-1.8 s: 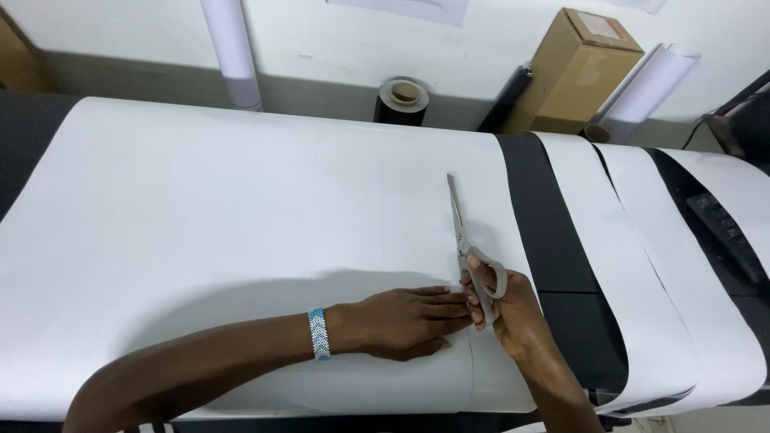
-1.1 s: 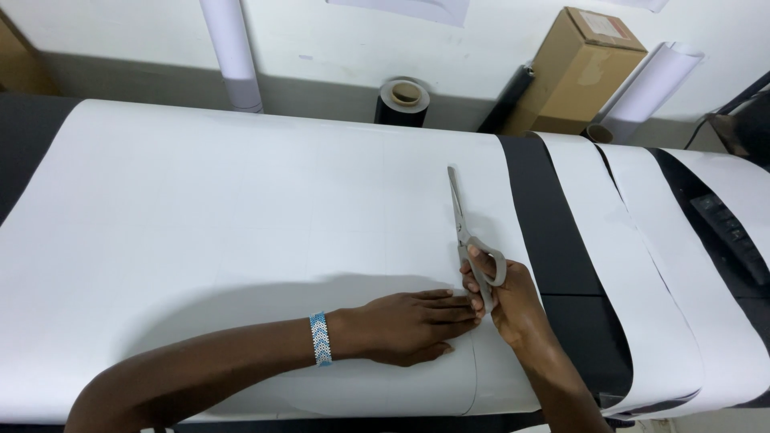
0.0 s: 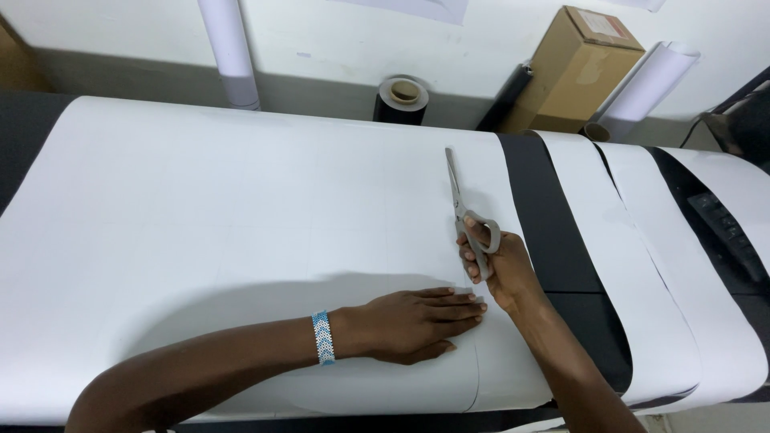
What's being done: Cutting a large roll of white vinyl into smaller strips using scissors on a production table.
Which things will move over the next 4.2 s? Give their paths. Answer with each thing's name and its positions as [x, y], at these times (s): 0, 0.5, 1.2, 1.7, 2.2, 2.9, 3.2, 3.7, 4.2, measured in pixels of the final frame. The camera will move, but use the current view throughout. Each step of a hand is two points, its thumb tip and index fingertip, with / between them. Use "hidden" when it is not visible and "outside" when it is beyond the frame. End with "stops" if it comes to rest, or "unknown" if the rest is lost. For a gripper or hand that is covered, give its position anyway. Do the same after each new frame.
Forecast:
grey metal scissors: [461, 209] [458, 200] [456, 188] [455, 183] [455, 204] [463, 233] [461, 230] [461, 223] [460, 212]
left hand: [452, 349]/[481, 319] [452, 348]/[482, 317] [452, 348]/[483, 317] [452, 348]/[483, 318] [457, 386]/[487, 350] [461, 366]/[491, 336] stops
right hand: [467, 218]/[461, 244] [465, 207]/[459, 232] [462, 194]/[459, 219] [458, 189]/[455, 214] [459, 215]/[454, 240] [470, 243]/[462, 268] [465, 239]/[461, 268] [467, 231]/[460, 258] [467, 219]/[460, 246]

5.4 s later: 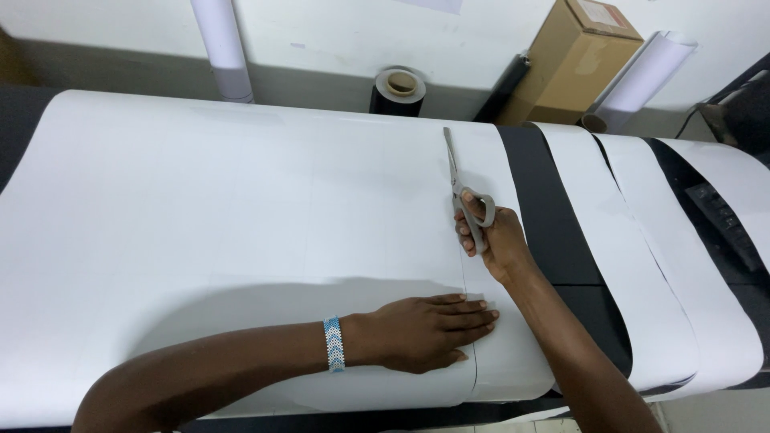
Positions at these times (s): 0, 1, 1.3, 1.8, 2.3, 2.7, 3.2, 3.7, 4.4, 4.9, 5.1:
grey metal scissors: [457, 186] [456, 176] [458, 184] [466, 237] [464, 237] [463, 231] [461, 220] [458, 206] [456, 190] [454, 180] [453, 177]
left hand: [463, 360]/[494, 326] [448, 290]/[467, 259] [452, 301]/[468, 265] [462, 377]/[481, 337] [455, 369]/[486, 341] stops
right hand: [464, 191]/[459, 219] [462, 181]/[454, 205] [464, 190]/[454, 215] [474, 248]/[463, 275] [473, 249]/[463, 276] [470, 246]/[462, 272] [468, 231]/[459, 258] [465, 214]/[459, 243] [463, 196]/[457, 225] [458, 185]/[453, 214] [458, 181]/[454, 209]

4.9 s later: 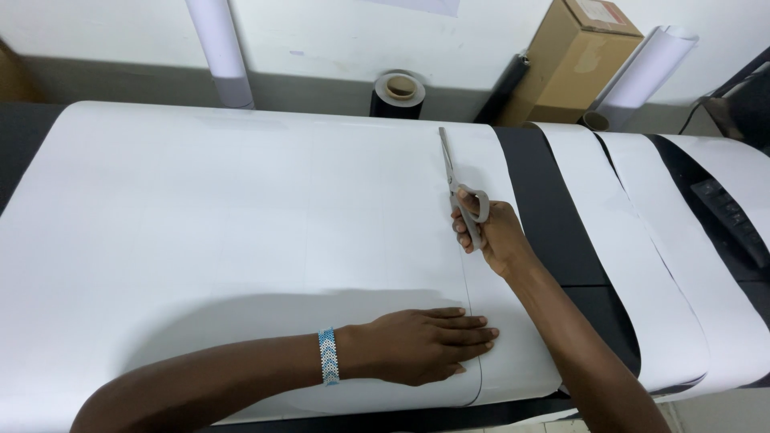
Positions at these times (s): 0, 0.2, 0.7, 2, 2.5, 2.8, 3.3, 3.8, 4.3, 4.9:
grey metal scissors: [454, 184] [453, 181] [454, 203] [450, 244] [448, 235] [448, 227] [444, 213] [442, 200] [439, 189] [438, 179]
left hand: [460, 373]/[493, 344] [460, 372]/[493, 345] [464, 411]/[497, 382] [455, 393]/[491, 369] [456, 394]/[492, 370] [457, 392]/[494, 368] stops
right hand: [459, 189]/[454, 218] [458, 185]/[455, 213] [457, 215]/[453, 241] [460, 259]/[452, 285] [458, 247]/[452, 276] [456, 237]/[452, 266] [453, 220]/[449, 250] [449, 205]/[447, 234] [445, 192]/[445, 220] [441, 180]/[444, 207]

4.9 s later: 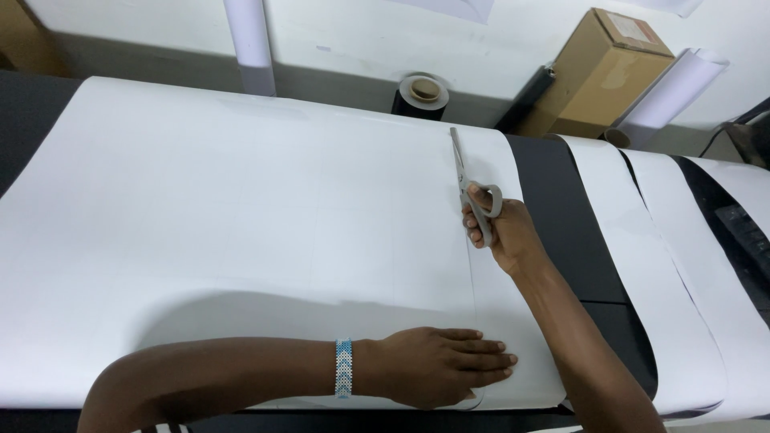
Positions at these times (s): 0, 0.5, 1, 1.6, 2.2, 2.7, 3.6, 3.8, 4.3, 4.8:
grey metal scissors: [464, 183] [461, 184] [463, 194] [472, 242] [470, 237] [468, 229] [459, 193] [456, 186] [404, 200] [402, 199]
large white vinyl sheet: [261, 232] [261, 232] [256, 243] [253, 260] [246, 262] stops
white vinyl strip: hidden hidden hidden hidden hidden hidden [531, 282] [531, 282] [531, 282] [524, 256]
left hand: [472, 397]/[512, 372] [474, 390]/[507, 358] [464, 336]/[483, 293] [469, 388]/[503, 356] [469, 388]/[503, 355] [470, 387]/[505, 355] [466, 387]/[504, 353] [467, 388]/[504, 352] [467, 389]/[499, 354] [473, 380]/[488, 342]
right hand: [468, 184]/[468, 211] [464, 190]/[460, 217] [468, 202]/[461, 225] [475, 259]/[470, 287] [473, 253]/[470, 281] [473, 242]/[469, 271] [463, 203]/[461, 229] [446, 214]/[452, 235] [408, 248]/[421, 234] [478, 319]/[485, 276]

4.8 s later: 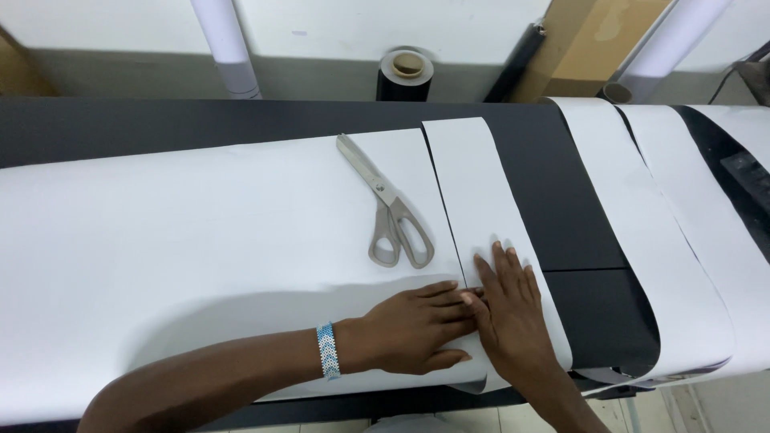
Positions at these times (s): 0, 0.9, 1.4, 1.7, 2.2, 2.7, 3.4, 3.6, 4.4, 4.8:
grey metal scissors: [381, 188] [381, 188] [381, 188] [381, 188] [381, 188] [381, 188] [453, 107] [442, 104] [496, 153] [505, 202]
large white vinyl sheet: [229, 262] [229, 262] [294, 232] [305, 222] [315, 213] [312, 215] [304, 234] [303, 238] [281, 228] [272, 246]
white vinyl strip: [496, 235] [557, 242] [585, 222] [595, 221] [612, 215] [595, 229] [592, 247] stops
left hand: [467, 359]/[483, 319] [462, 324]/[468, 266] [502, 274]/[500, 219] [517, 233]/[522, 185] [525, 207]/[529, 167] [523, 237]/[506, 193] [524, 246]/[496, 197] [520, 247]/[494, 197] [460, 185]/[443, 141] [431, 158]/[430, 127]
right hand: [470, 298]/[475, 253] [521, 180]/[519, 168] [518, 227]/[517, 196] [521, 187]/[521, 163] [542, 215]/[544, 188] [526, 172]/[532, 151] [473, 134]/[473, 130] [432, 134]/[450, 125] [487, 192]/[477, 201] [484, 268]/[476, 254]

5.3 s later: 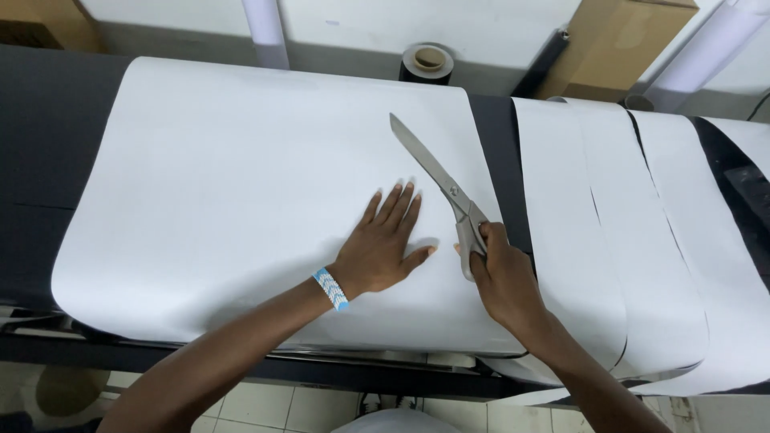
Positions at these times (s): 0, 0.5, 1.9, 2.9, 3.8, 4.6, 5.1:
grey metal scissors: [455, 192] [456, 186] [419, 201] [399, 201] [437, 246] [463, 299] [455, 304]
large white vinyl sheet: [289, 202] [272, 204] [269, 223] [263, 220] [266, 229] [269, 231] [280, 269]
left hand: [436, 249]/[421, 199] [405, 152]/[392, 118] [401, 226]/[400, 185] [409, 274]/[397, 227] [421, 265]/[400, 222] [422, 247]/[411, 210] [406, 330]/[424, 328]
right hand: [475, 254]/[478, 235] [458, 233]/[460, 222] [444, 228]/[443, 212] [431, 220]/[435, 207] [443, 245]/[444, 229] [447, 264]/[452, 254] [448, 263]/[455, 254]

